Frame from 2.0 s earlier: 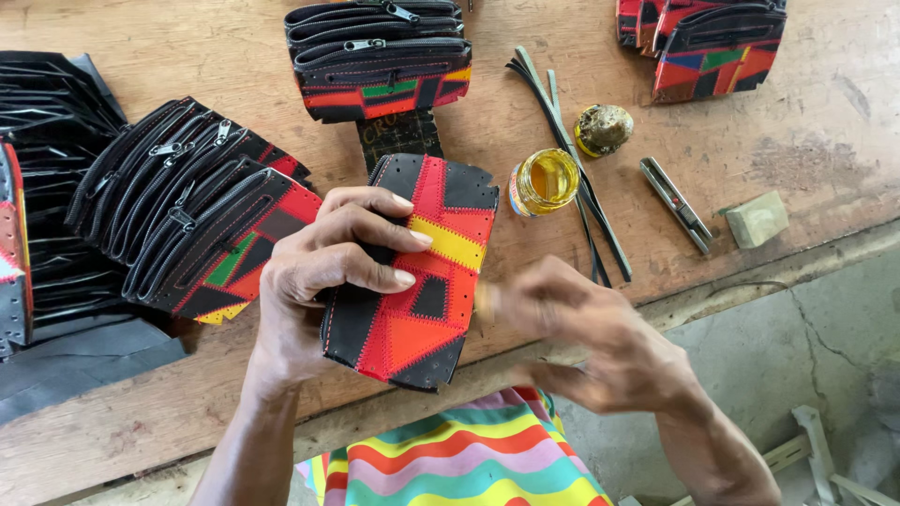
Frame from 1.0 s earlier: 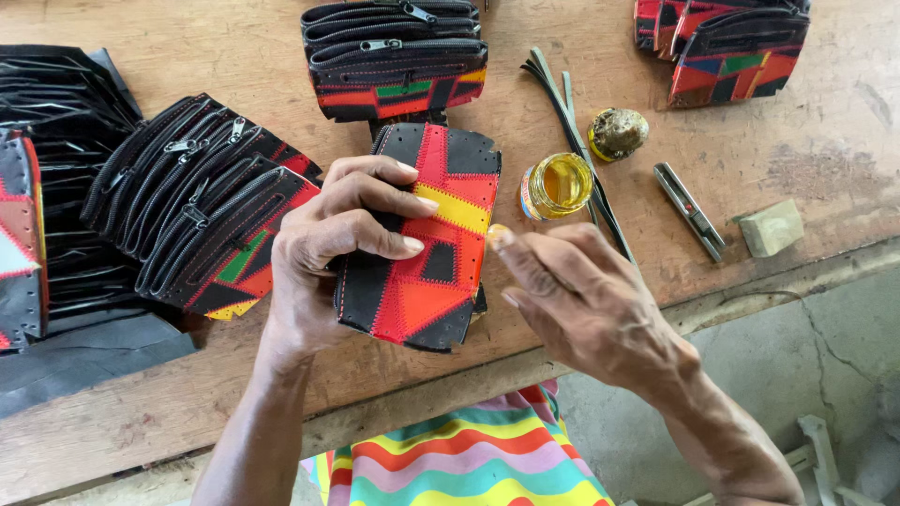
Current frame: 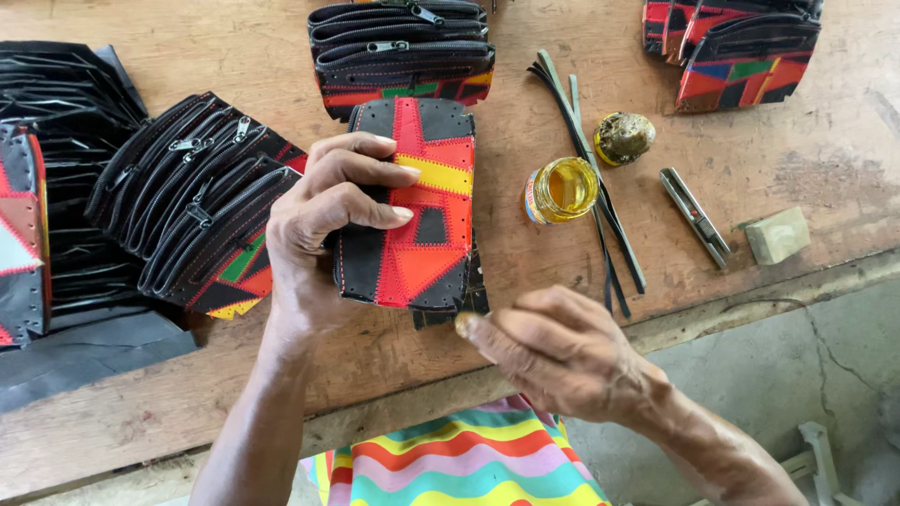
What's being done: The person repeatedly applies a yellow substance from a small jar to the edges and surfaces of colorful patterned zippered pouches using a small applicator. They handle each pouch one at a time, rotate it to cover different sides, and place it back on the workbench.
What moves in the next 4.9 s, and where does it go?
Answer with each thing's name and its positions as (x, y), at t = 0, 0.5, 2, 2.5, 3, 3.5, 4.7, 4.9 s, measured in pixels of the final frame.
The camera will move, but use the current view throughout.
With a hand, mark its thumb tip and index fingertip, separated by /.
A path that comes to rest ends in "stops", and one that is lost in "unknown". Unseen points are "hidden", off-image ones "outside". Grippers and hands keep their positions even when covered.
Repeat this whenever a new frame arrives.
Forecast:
colorful patchwork zippered pouch: (406, 204) (342, 159) (421, 224) (429, 220) (419, 203) (421, 197) (421, 208) (407, 201)
left hand: (425, 253)/(403, 221) (330, 190)/(298, 146) (407, 247)/(430, 220) (416, 236)/(435, 216) (416, 221)/(425, 210) (423, 213)/(429, 195) (421, 235)/(428, 207) (421, 237)/(408, 199)
right hand: (492, 349)/(468, 320) (533, 308)/(521, 291) (543, 364)/(526, 226) (561, 330)/(523, 205) (489, 292)/(478, 229) (507, 253)/(486, 215) (518, 251)/(536, 189) (542, 246)/(530, 207)

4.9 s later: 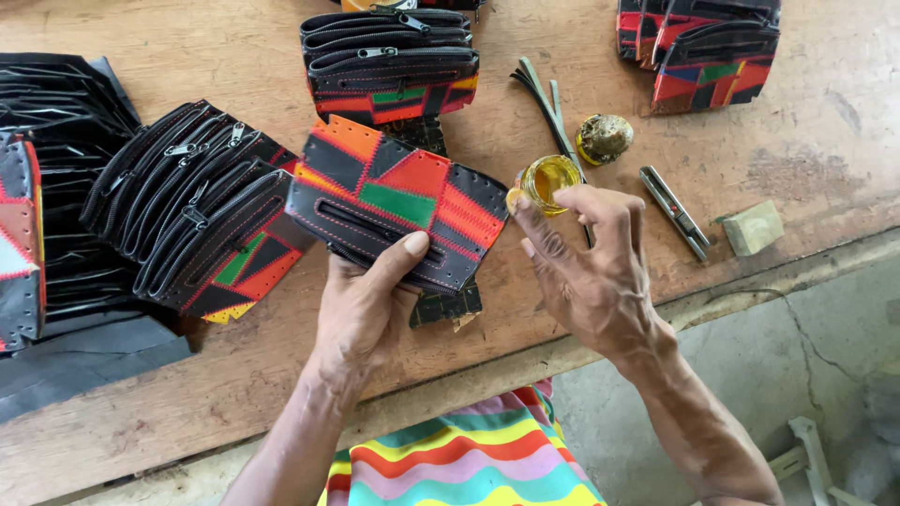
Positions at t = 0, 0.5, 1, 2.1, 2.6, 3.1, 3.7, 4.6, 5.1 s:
colorful patchwork zippered pouch: (398, 205) (388, 197) (385, 188) (381, 180) (368, 172) (350, 249) (321, 278) (312, 266) (293, 251)
left hand: (413, 240)/(399, 203) (415, 237)/(409, 206) (416, 229)/(408, 201) (414, 222)/(403, 195) (393, 205)/(385, 184) (309, 226)/(361, 200) (340, 211)/(344, 237) (329, 194)/(332, 225) (305, 174)/(317, 215)
right hand: (531, 245)/(518, 206) (530, 254)/(519, 213) (525, 263)/(489, 232) (501, 281)/(494, 227) (531, 271)/(531, 234) (571, 220)/(594, 187) (481, 376)/(472, 261) (466, 354)/(444, 296) (471, 323)/(449, 293)

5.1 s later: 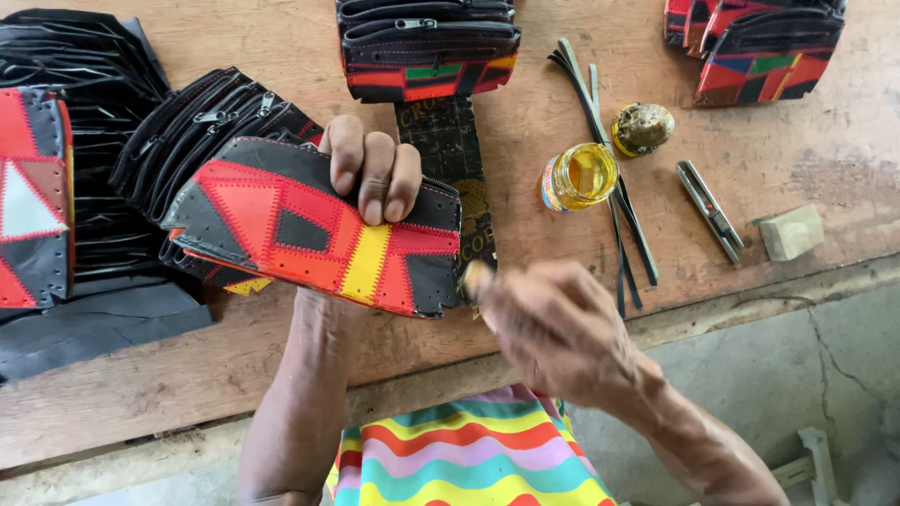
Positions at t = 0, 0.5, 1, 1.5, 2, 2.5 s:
colorful patchwork zippered pouch: (316, 228) (313, 224) (365, 131) (431, 103) (432, 84) (434, 79)
left hand: (332, 149)/(342, 192) (321, 137)/(335, 194) (354, 163)/(312, 123) (434, 105)/(447, 55) (445, 90)/(450, 49) (461, 102)/(458, 30)
right hand: (488, 311)/(470, 279) (481, 316)/(472, 268) (643, 249)/(637, 194) (509, 346)/(502, 247) (513, 344)/(510, 249) (513, 344)/(506, 263)

